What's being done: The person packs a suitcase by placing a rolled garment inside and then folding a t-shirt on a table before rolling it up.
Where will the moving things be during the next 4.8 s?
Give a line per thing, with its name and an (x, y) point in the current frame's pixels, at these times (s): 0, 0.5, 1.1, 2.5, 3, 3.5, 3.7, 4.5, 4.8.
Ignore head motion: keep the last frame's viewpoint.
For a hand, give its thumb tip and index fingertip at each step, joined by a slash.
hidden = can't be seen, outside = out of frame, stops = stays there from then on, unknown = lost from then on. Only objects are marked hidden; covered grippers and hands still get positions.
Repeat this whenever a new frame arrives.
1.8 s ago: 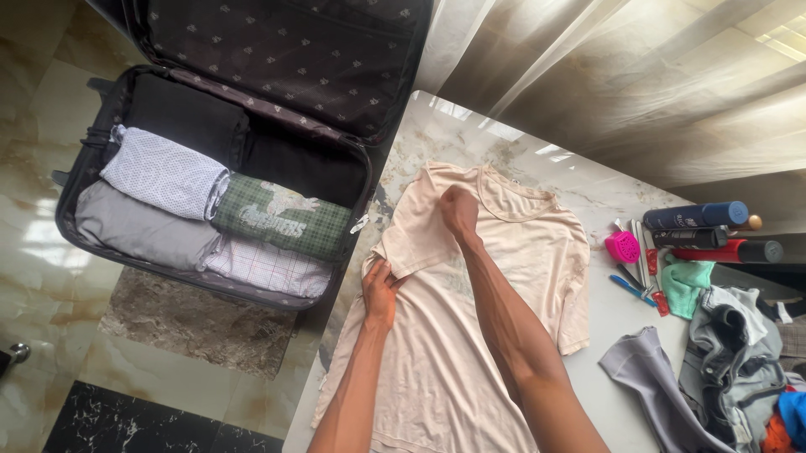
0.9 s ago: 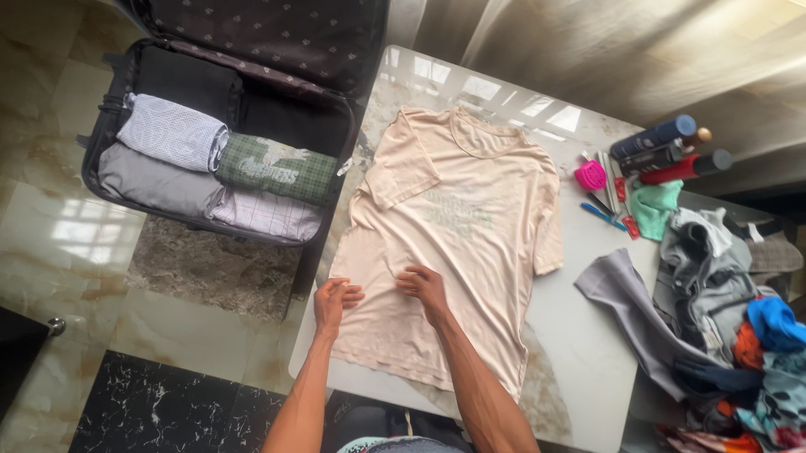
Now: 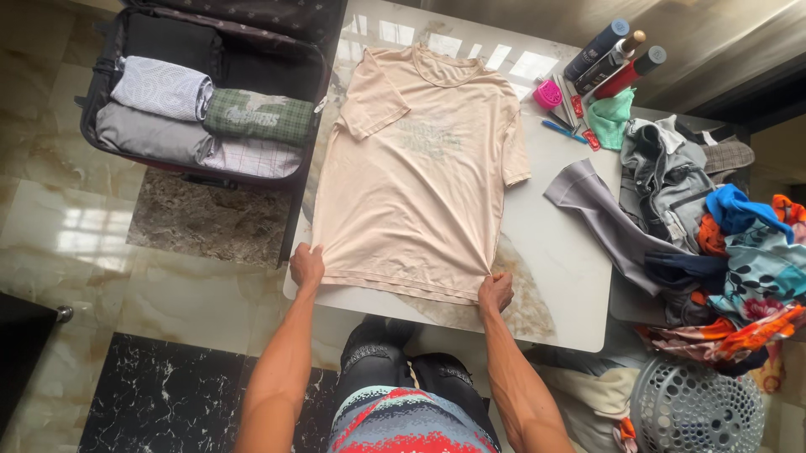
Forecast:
pale peach t-shirt: (416, 176) (416, 176) (423, 182) (432, 167) (435, 161) (439, 155) stops
left hand: (321, 246)/(309, 249) (313, 253)/(302, 257) (377, 218)/(370, 205) (526, 136)/(526, 116) (526, 137)/(525, 119) (528, 132)/(528, 110) (527, 130)/(526, 103) (511, 103)/(515, 99) (510, 89)/(518, 90)
right hand: (490, 275)/(496, 277) (493, 285)/(505, 285) (506, 241)/(514, 234) (558, 142)/(558, 141) (546, 131)/(545, 131) (574, 115)/(583, 100) (574, 110)/(583, 88) (529, 143)/(539, 135) (535, 155)/(531, 147)

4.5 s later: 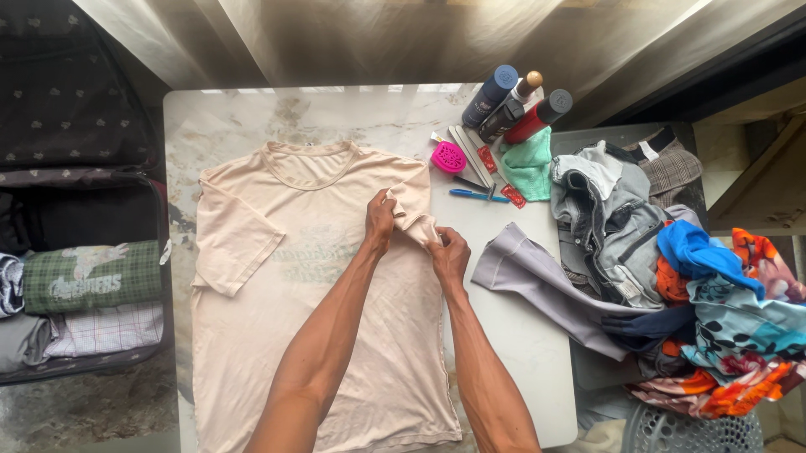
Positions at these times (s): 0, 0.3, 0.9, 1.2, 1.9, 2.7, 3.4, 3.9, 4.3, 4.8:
pale peach t-shirt: (319, 297) (319, 297) (319, 294) (317, 295) (312, 304) (303, 299) (308, 307) (319, 309) (323, 314) (328, 309)
left hand: (396, 202)/(401, 190) (387, 190)/(400, 184) (420, 218)/(423, 195) (407, 216)/(409, 193) (287, 229)/(268, 214) (247, 214)/(216, 189) (295, 253)/(273, 230) (405, 398)/(412, 388) (419, 448)/(425, 435) (427, 451)/(433, 443)
right hand: (429, 244)/(438, 229) (437, 261)/(429, 253) (434, 258)/(441, 249) (432, 258)/(438, 254) (342, 244)/(344, 224) (334, 240)/(336, 213) (394, 252)/(407, 231) (441, 339)/(452, 331) (438, 365)/(449, 366) (446, 396)/(457, 390)

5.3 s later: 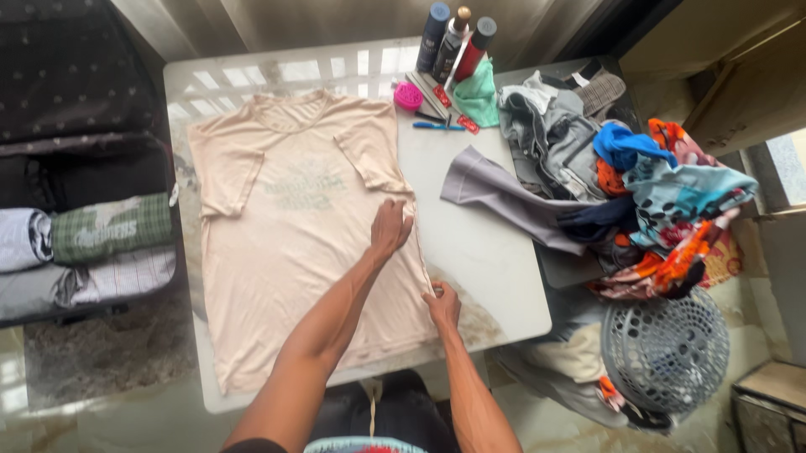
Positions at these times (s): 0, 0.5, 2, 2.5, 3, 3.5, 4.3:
pale peach t-shirt: (310, 234) (311, 223) (281, 227) (280, 226) (285, 230) (287, 235) (289, 237)
left hand: (409, 219)/(404, 203) (406, 162)/(399, 154) (335, 126)/(333, 103) (328, 139)/(328, 121) (343, 298)/(341, 309) (361, 324)/(359, 322) (369, 328)/(375, 320)
right hand: (423, 295)/(431, 288) (408, 268)/(420, 245) (342, 287)/(347, 249) (345, 290)/(351, 264) (359, 317)/(361, 301) (375, 345)/(370, 334) (393, 347)/(395, 326)

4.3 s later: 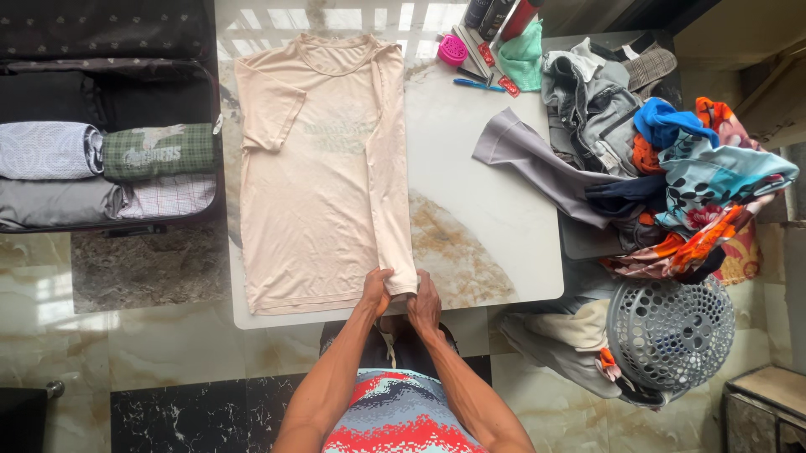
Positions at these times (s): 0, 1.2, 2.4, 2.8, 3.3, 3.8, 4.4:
pale peach t-shirt: (324, 174) (324, 177) (322, 173) (325, 178) (325, 178) (330, 179) (341, 181)
left hand: (391, 269)/(397, 264) (383, 234)/(375, 230) (370, 268)/(374, 269) (353, 277)/(358, 277) (273, 223)/(280, 228) (232, 140)/(222, 137) (249, 125)/(246, 120)
right hand: (413, 288)/(418, 269) (406, 254)/(402, 255) (393, 271)/(390, 270) (391, 273)/(388, 270) (319, 215)/(318, 209) (264, 134)/(270, 121) (243, 84)/(258, 71)

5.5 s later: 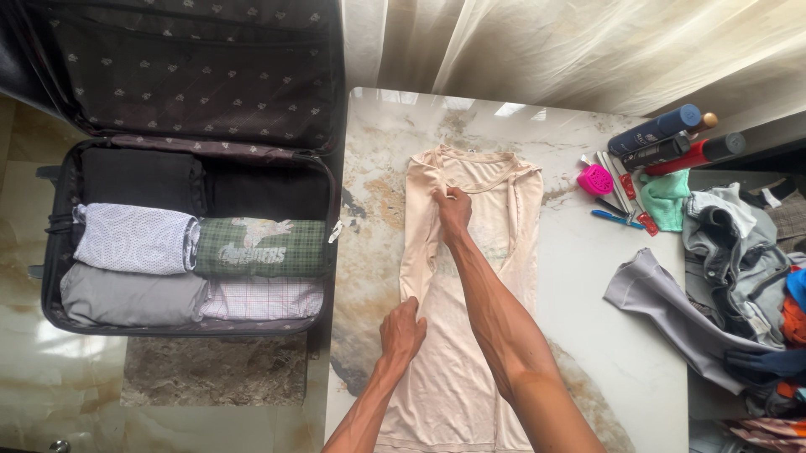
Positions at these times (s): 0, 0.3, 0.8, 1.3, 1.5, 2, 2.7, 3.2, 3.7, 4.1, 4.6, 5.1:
pale peach t-shirt: (466, 296) (465, 301) (465, 299) (467, 300) (468, 299) (477, 317) (474, 316) (475, 316) (473, 309) (473, 304) stops
left hand: (423, 318)/(415, 309) (428, 336)/(424, 316) (418, 380)/(406, 371) (394, 394)/(385, 382) (400, 401)/(388, 392) (422, 445)/(416, 423) (396, 422)/(393, 432) (411, 390)/(409, 379) (431, 349)/(432, 331) (432, 351)/(433, 345) (427, 323)/(427, 314) (430, 274)/(427, 261)
right hand: (437, 191)/(438, 195) (444, 195)/(450, 192) (434, 305)/(433, 305) (424, 370)/(420, 361) (422, 384)/(417, 372) (429, 414)/(427, 409) (431, 434)/(434, 431) (451, 385)/(449, 379) (440, 280)/(447, 278) (453, 271)/(455, 275) (465, 258)/(468, 253) (439, 201)/(436, 183)

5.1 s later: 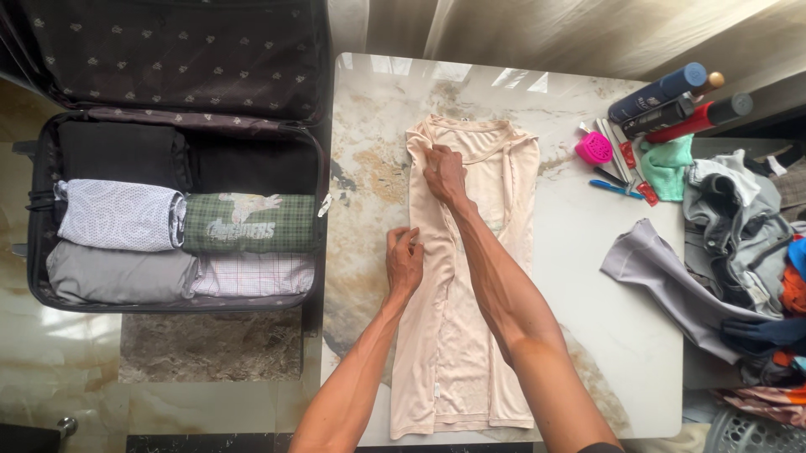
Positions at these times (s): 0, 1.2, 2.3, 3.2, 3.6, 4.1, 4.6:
pale peach t-shirt: (469, 271) (463, 275) (469, 283) (474, 299) (473, 303) (464, 288) (464, 288)
left hand: (420, 244)/(417, 231) (428, 319)/(427, 301) (408, 396)/(402, 374) (443, 416)/(436, 400) (446, 428)/(442, 410) (475, 387)/(471, 371) (510, 297)/(509, 274)
right hand: (429, 168)/(426, 150) (449, 231)/(452, 215) (442, 391)/(451, 383) (491, 432)/(490, 417) (483, 441)/(480, 422) (505, 396)/(505, 376) (523, 314)/(529, 302)

